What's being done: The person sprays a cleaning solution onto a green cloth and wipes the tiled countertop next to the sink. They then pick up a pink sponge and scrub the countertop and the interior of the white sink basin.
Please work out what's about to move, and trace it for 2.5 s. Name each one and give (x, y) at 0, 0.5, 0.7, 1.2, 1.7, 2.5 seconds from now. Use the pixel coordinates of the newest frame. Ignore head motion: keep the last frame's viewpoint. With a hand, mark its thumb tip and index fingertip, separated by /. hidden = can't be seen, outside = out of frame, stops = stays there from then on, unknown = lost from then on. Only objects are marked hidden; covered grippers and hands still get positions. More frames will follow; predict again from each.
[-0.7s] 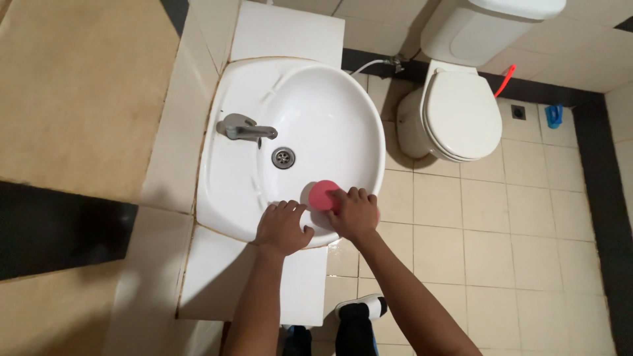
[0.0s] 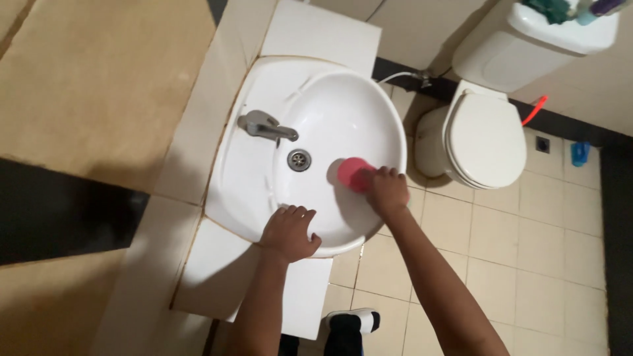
pink scrubbing sponge: (371, 182) (349, 204) (359, 199) (343, 223) (355, 219) (348, 223)
right hand: (370, 196)/(376, 182) (337, 215)/(346, 195) (349, 211)/(351, 190) (319, 238)/(322, 216) (341, 228)/(340, 211) (326, 234)/(329, 219)

